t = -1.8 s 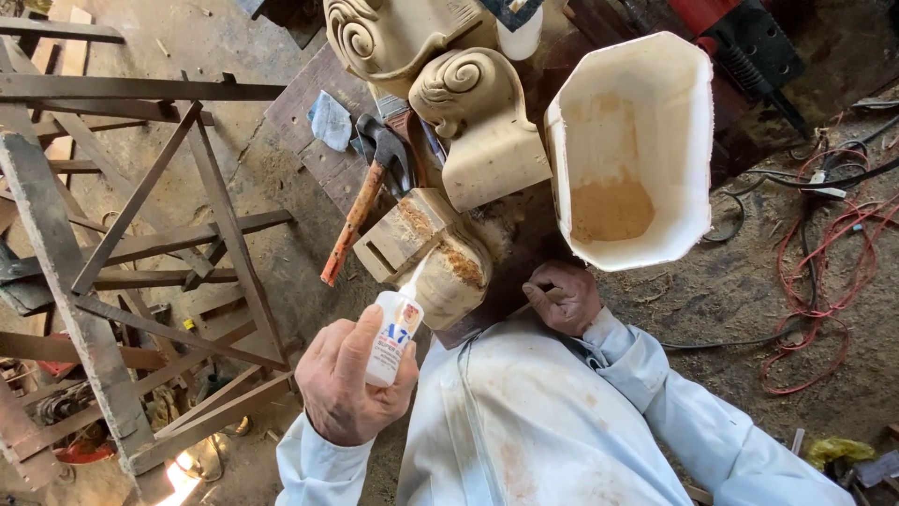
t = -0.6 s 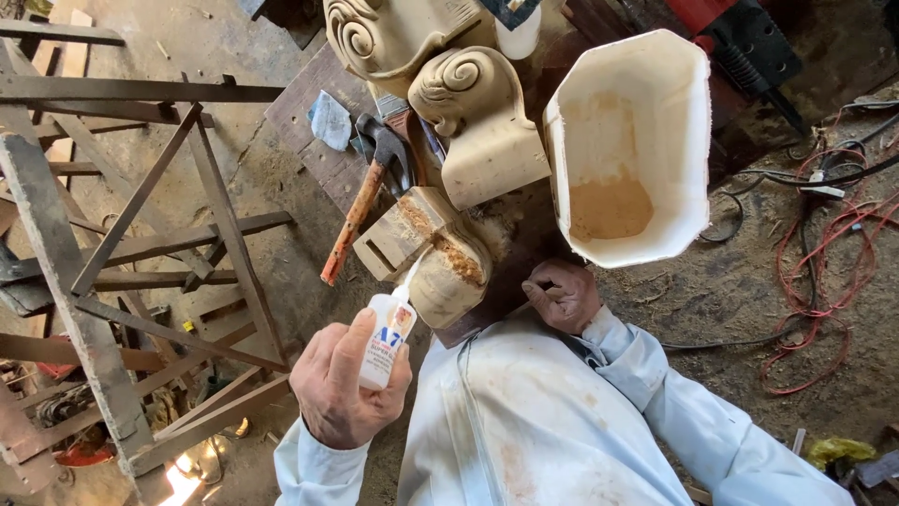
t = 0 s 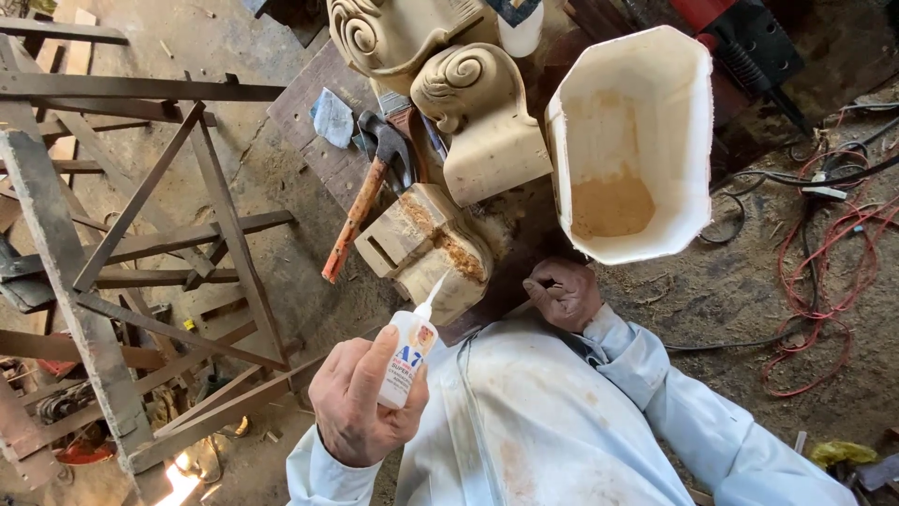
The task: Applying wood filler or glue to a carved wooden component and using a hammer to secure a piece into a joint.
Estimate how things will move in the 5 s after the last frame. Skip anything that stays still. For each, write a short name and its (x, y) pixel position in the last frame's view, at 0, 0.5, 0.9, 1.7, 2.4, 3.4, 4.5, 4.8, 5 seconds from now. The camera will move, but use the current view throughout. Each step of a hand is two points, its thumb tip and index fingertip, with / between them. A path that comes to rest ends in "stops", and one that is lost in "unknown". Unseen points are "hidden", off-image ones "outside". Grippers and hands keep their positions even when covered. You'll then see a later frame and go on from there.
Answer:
white super glue bottle: (403, 356) (397, 345) (395, 346) (424, 369) (391, 355) (545, 274) (529, 252) stops
claw hammer with orange wooden handle: (365, 194) (365, 194) (365, 194) (365, 194) (365, 194) (382, 178) (378, 272) (381, 265) (382, 263)
left hand: (420, 364)/(391, 332) (414, 352)/(382, 326) (413, 349)/(380, 325) (440, 379)/(411, 347) (407, 362)/(375, 336) (362, 233)/(354, 208) (380, 296)/(382, 265) (376, 289)/(393, 262) (370, 286)/(390, 261)
right hand: (527, 283)/(531, 284) (526, 283)/(531, 285) (526, 284)/(530, 285) (527, 282)/(530, 284) (526, 282)/(529, 285) (527, 269)/(550, 239) (393, 364)/(388, 348) (375, 344)/(400, 338) (379, 340)/(406, 338)

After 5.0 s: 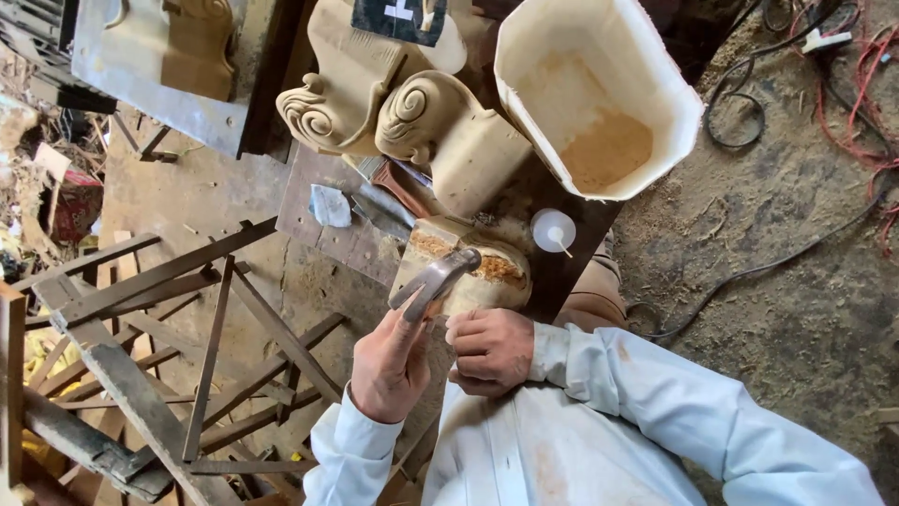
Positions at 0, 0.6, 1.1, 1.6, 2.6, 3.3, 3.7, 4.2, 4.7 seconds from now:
claw hammer with orange wooden handle: (420, 304) (431, 306) (436, 301) (435, 297) (427, 299) (451, 299) (469, 314) (483, 311) (500, 320)
left hand: (418, 330)/(423, 295) (419, 337)/(420, 313) (411, 332)/(428, 305) (426, 325)/(427, 300) (415, 333)/(414, 309) (426, 330)/(440, 304) (426, 345)/(460, 308) (422, 355)/(471, 308) (442, 343)/(482, 312)

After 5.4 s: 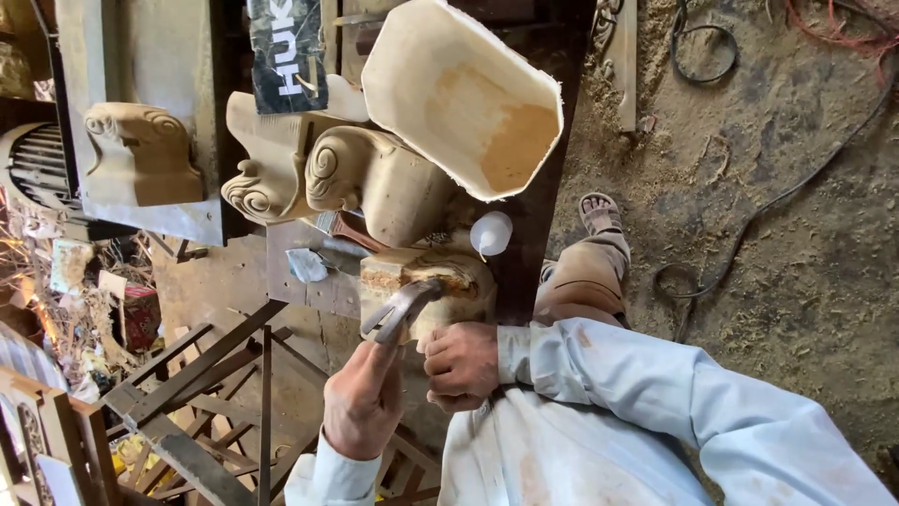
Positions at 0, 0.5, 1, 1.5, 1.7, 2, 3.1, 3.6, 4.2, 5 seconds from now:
claw hammer with orange wooden handle: (391, 329) (383, 331) (361, 335) (400, 330) (411, 331) (417, 329) (387, 326) (372, 328) (366, 327) (378, 328)
left hand: (392, 353)/(392, 325) (390, 355)/(386, 329) (371, 364)/(360, 339) (390, 360)/(409, 320) (403, 358)/(423, 320) (410, 361)/(427, 323) (390, 354)/(394, 323) (387, 356)/(374, 326) (379, 354)/(364, 330) (380, 356)/(386, 313)

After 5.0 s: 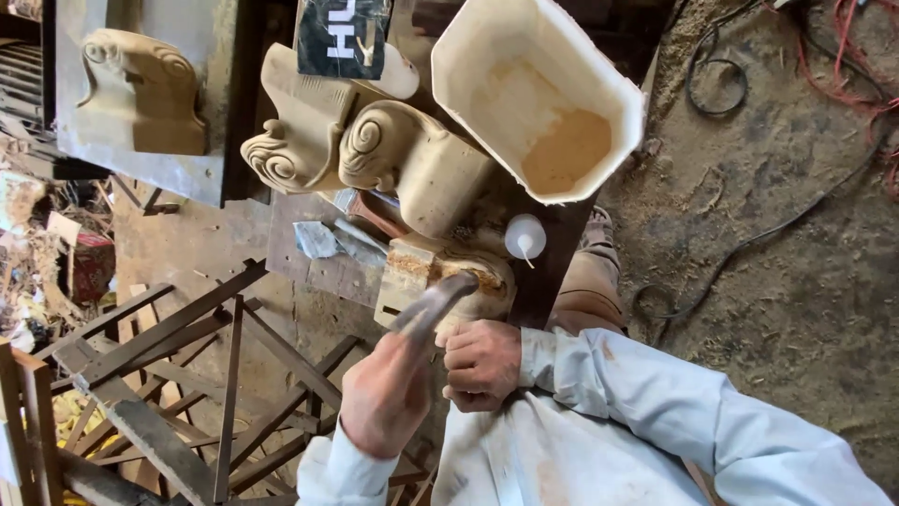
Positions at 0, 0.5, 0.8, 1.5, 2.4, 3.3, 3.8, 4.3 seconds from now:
white super glue bottle: (524, 238) (524, 238) (524, 238) (524, 238) (524, 238) (525, 229) (564, 345) (475, 425)
claw hammer with orange wooden handle: (421, 322) (430, 330) (437, 331) (344, 303) (362, 296) stops
left hand: (409, 350)/(432, 307) (418, 355)/(462, 299) (414, 375)/(453, 321) (339, 319)/(326, 301) (357, 336)/(349, 329) (551, 231)/(501, 225) (593, 354)/(541, 322) (501, 428)/(455, 406)
right hand: (443, 389)/(470, 382) (447, 392)/(472, 382) (445, 390)/(472, 385) (551, 365)/(546, 359) (517, 196)/(546, 186) (559, 116)/(574, 119) (523, 140)/(540, 140) (482, 278)/(504, 268)

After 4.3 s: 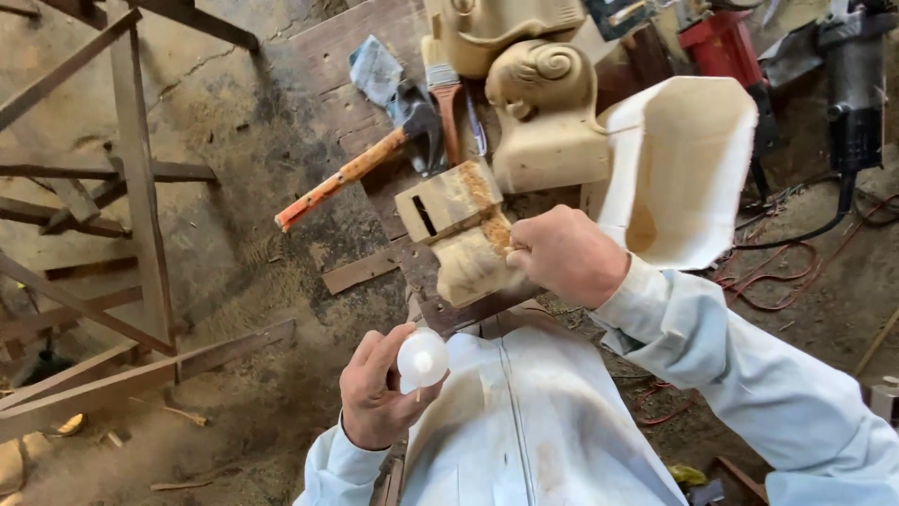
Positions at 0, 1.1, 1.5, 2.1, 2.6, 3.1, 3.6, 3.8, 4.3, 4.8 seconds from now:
white super glue bottle: (421, 358) (397, 334) (394, 332) (395, 310) (389, 281) (392, 275) (398, 272) (399, 273) (398, 302) (401, 314)
left hand: (442, 376)/(412, 331) (421, 349)/(393, 308) (410, 336)/(426, 358) (422, 327)/(394, 286) (402, 289)/(420, 302) (415, 297)/(388, 252) (415, 298)/(380, 248) (416, 301)/(375, 253) (428, 315)/(393, 288) (418, 340)/(381, 296)
right hand: (511, 256)/(537, 264) (525, 228)/(508, 226) (499, 257)/(511, 215) (492, 219)/(497, 230) (508, 232)/(503, 211) (504, 226)/(501, 211) (499, 237)/(499, 209) (508, 251)/(507, 216) (499, 259)/(505, 216) (500, 269)/(509, 222)

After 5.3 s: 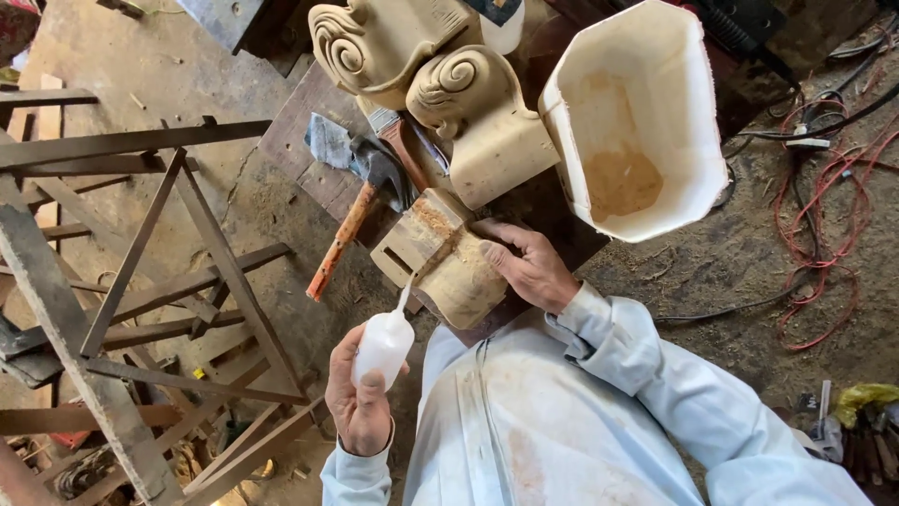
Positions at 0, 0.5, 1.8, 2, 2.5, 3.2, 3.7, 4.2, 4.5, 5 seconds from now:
white super glue bottle: (382, 350) (370, 346) (407, 354) (414, 358) (421, 356) (410, 351) (402, 344) (397, 338) (428, 352) (399, 345)
left hand: (374, 373)/(369, 331) (368, 370)/(359, 329) (425, 368)/(389, 340) (436, 372)/(394, 344) (442, 372)/(402, 342) (433, 363)/(393, 336) (422, 360)/(384, 331) (420, 351)/(378, 325) (446, 366)/(412, 338) (420, 360)/(382, 330)
right hand: (483, 248)/(474, 225) (479, 242)/(474, 222) (549, 249)/(513, 247) (560, 243)/(528, 244) (569, 236)/(549, 253) stops

